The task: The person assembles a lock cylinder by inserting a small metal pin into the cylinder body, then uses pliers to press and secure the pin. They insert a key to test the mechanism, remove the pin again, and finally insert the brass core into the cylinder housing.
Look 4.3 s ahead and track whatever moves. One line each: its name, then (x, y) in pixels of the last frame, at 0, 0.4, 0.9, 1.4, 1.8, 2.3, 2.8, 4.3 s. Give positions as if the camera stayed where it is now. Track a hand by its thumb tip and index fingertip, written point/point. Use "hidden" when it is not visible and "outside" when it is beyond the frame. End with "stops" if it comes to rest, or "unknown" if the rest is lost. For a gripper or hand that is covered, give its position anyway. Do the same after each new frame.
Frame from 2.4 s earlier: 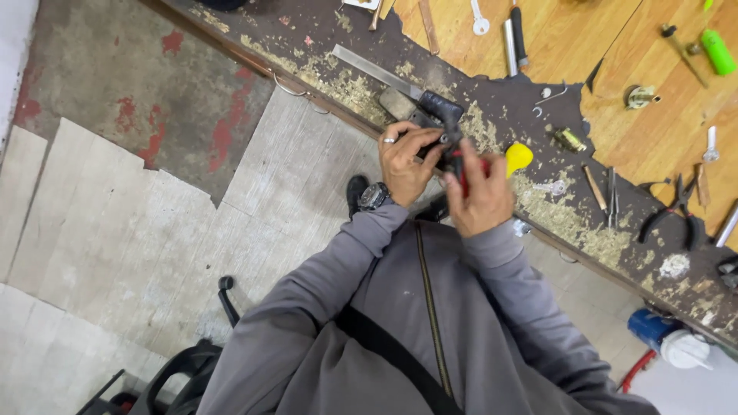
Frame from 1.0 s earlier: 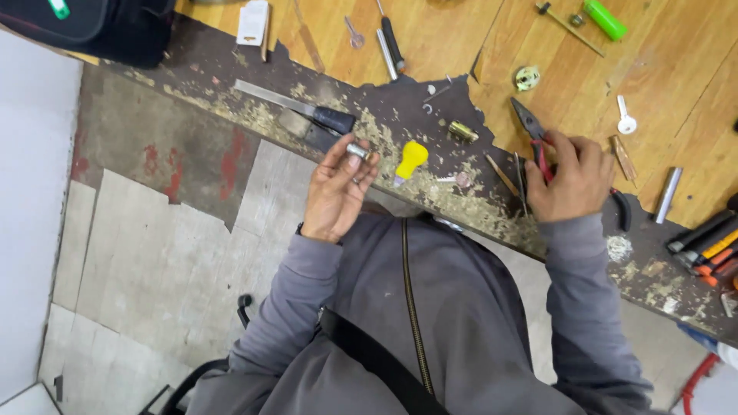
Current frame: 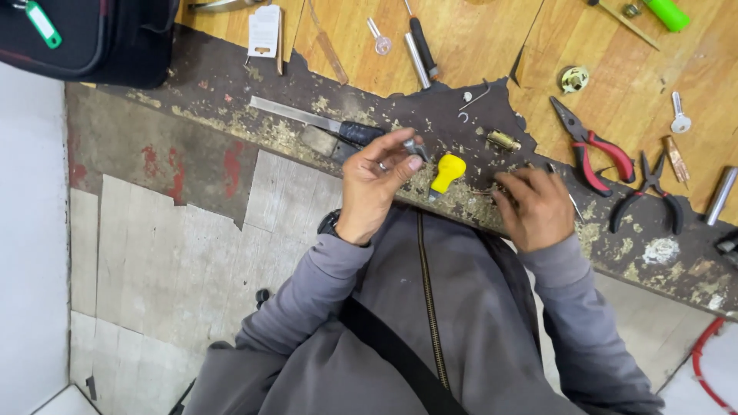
silver lock cylinder: (414, 149) (391, 134) (397, 125) (418, 133) (446, 153) (442, 150) (445, 149) (446, 142)
small metal C-clip: (464, 116) (463, 118) (464, 116) (466, 131) (469, 148) stops
left hand: (420, 161)/(408, 127) (398, 144)/(394, 117) (403, 136)/(398, 109) (414, 139)/(419, 115) (443, 160)/(451, 133) (441, 155)/(449, 132) (443, 152)/(446, 129) (442, 148)/(444, 125)
right hand: (496, 192)/(499, 177) (469, 125)/(466, 111) (468, 125)/(470, 112) (460, 127)/(464, 116) (467, 143)/(470, 134) (467, 138)/(463, 130) (470, 151)/(464, 133) (461, 153)/(463, 126)

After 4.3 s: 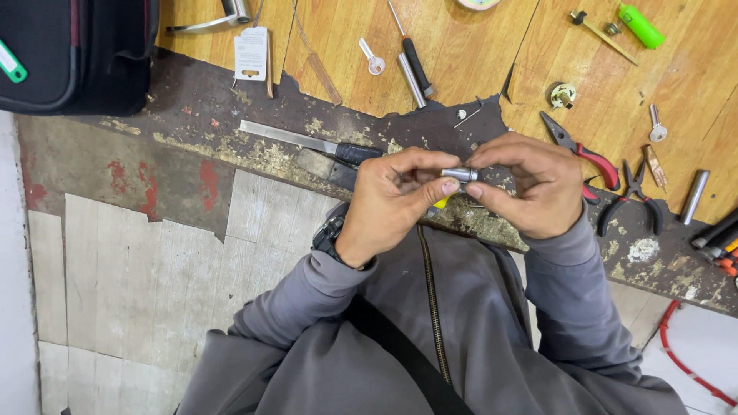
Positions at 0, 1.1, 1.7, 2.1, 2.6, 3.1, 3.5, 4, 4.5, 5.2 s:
red and black needle-nose pliers: (575, 151) (575, 151) (575, 151) (575, 151) (573, 155) (576, 192) (570, 252) (556, 200) (549, 207) (547, 206)
silver lock cylinder: (459, 175) (452, 181) (444, 173) (457, 189) (427, 154) (446, 159) (451, 165) (449, 168) stops
small metal C-clip: (474, 174) (463, 184) hidden hidden hidden hidden hidden (501, 183) stops
left hand: (457, 182)/(457, 159) (447, 179)/(458, 156) (436, 166)/(458, 155) (493, 198)/(506, 181) (467, 155)/(474, 151) (492, 162)/(500, 154) (497, 174)/(503, 158) (496, 178)/(499, 171) (495, 186)/(497, 178) (496, 184)/(496, 181)
right hand: (473, 185)/(476, 159) (471, 186)/(464, 179) (499, 168)/(496, 171) (479, 194)/(456, 186) (564, 189)/(589, 177) (557, 215)/(556, 201) (548, 310)/(566, 305) (528, 223)/(553, 190) (543, 222)/(552, 201) (548, 225)/(552, 202)

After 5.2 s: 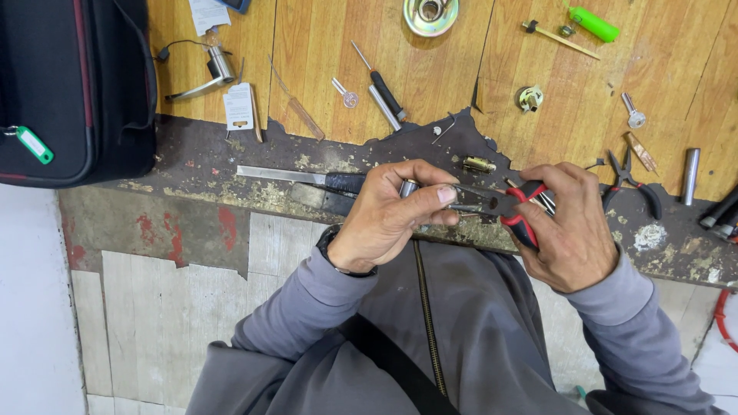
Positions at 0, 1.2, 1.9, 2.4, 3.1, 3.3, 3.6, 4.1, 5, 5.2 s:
red and black needle-nose pliers: (511, 205) (536, 155) stops
silver lock cylinder: (407, 188) (426, 187) (444, 175) (450, 174) (455, 179) (455, 179) (455, 179) (457, 188) (441, 180) (424, 167)
small metal C-clip: (458, 195) (468, 183) (482, 177) (480, 182) (465, 187) (465, 186) (466, 184) (474, 190) (456, 181) (436, 165)
left hand: (451, 192)/(452, 188) (464, 186)/(467, 178) (442, 175)/(456, 142) (452, 180)/(447, 143) (453, 177)/(447, 161) (452, 178)/(446, 162) (448, 175)/(443, 164) (466, 201)/(472, 169) (446, 195)/(454, 168) (431, 180)/(436, 154)
right hand: (523, 223)/(520, 200) (536, 170)/(545, 158) (490, 179)/(488, 170) (481, 196)/(478, 175) (469, 180)/(467, 179) (471, 181)/(469, 181) (467, 194)/(472, 176) (476, 195)/(480, 178) (515, 177)/(542, 163) (542, 197)/(566, 175)

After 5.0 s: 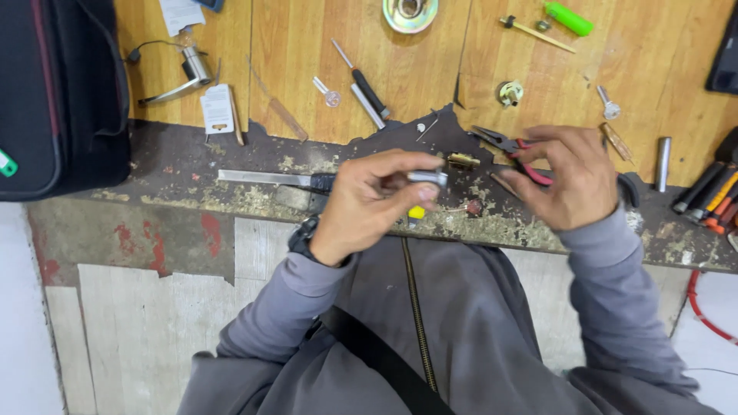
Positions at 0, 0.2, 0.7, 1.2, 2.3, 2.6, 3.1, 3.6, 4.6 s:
red and black needle-nose pliers: (518, 149) (518, 150) (535, 151) (586, 232) (586, 191) (517, 213) (514, 168) (488, 140) (484, 136)
silver lock cylinder: (427, 178) (410, 165) (414, 169) (430, 185) (440, 204) (460, 223) (461, 209) (463, 197) (453, 188)
small metal C-clip: (442, 178) (422, 163) (425, 166) (441, 186) hidden hidden hidden hidden hidden
left hand: (433, 192)/(440, 164) (417, 178)/(421, 152) (417, 182)/(422, 157) (427, 197)/(440, 172) (440, 218)/(457, 193) (468, 246)/(487, 231) (467, 224)/(469, 197) (455, 198)/(464, 189) (461, 196)/(467, 171)
right hand: (499, 172)/(524, 157) (525, 190)/(547, 168) (542, 160)/(550, 151) (579, 311)/(586, 293) (550, 231)/(547, 196) (511, 229)/(502, 214) (503, 202)/(505, 188) (486, 183)/(488, 185) (457, 170)/(465, 167)

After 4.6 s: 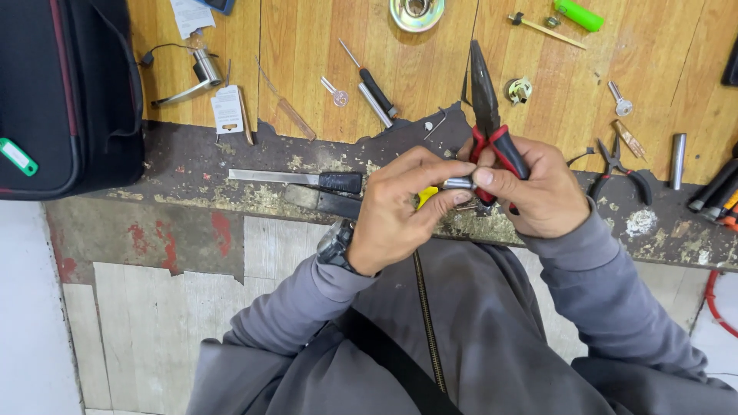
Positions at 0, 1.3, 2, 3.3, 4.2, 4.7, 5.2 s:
red and black needle-nose pliers: (489, 130) (545, 200) (554, 196) (545, 191) (537, 190) (518, 189) (511, 198)
silver lock cylinder: (458, 183) (448, 188) (453, 190) (444, 191) (438, 178) (437, 172) (432, 187)
left hand: (466, 191)/(472, 166) (453, 195)/(458, 180) (458, 203)/(464, 182) (451, 208)/(459, 180) (437, 193)/(441, 166) (427, 185)/(432, 163) (420, 199)/(410, 179)
right hand: (462, 165)/(471, 163) (560, 202)/(576, 183) (586, 195)/(580, 183) (559, 167)/(582, 137) (532, 213)/(550, 178) (522, 204)/(529, 180) (524, 218)/(530, 185)

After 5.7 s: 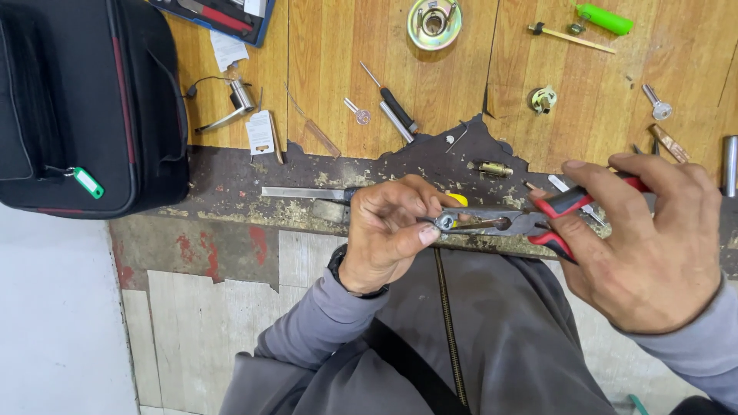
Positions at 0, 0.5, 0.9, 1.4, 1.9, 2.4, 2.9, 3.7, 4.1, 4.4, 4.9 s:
red and black needle-nose pliers: (536, 224) (539, 224) (535, 221) (537, 221) (558, 217) (538, 194) (575, 184) (577, 190) stops
silver lock cylinder: (443, 221) (444, 223) (443, 221) (442, 221) (428, 210) (411, 188) (396, 199) (448, 208) (443, 195) (455, 189) (452, 207)
round-headed silver key: (498, 221) (498, 221) (498, 221) (498, 221) (498, 221) (498, 221) (498, 221) (493, 225) (488, 216) (479, 206) (472, 218)
left hand: (435, 232)/(422, 214) (435, 235)/(421, 214) (435, 231)/(419, 213) (433, 232)/(420, 214) (421, 221)/(419, 199) (407, 202)/(406, 168) (395, 208)/(392, 184) (445, 215)/(439, 190) (442, 204)/(435, 180) (463, 199)/(454, 175) (461, 218)/(452, 193)
right hand: (553, 221)/(548, 199) (568, 208)/(548, 193) (571, 196)/(558, 203) (577, 200)/(559, 196) (592, 208)/(570, 181) (555, 223)/(555, 203) (562, 203)/(592, 189) (500, 233)/(511, 225) (497, 220)/(510, 214) (481, 207)/(490, 203) (473, 213)/(473, 217)

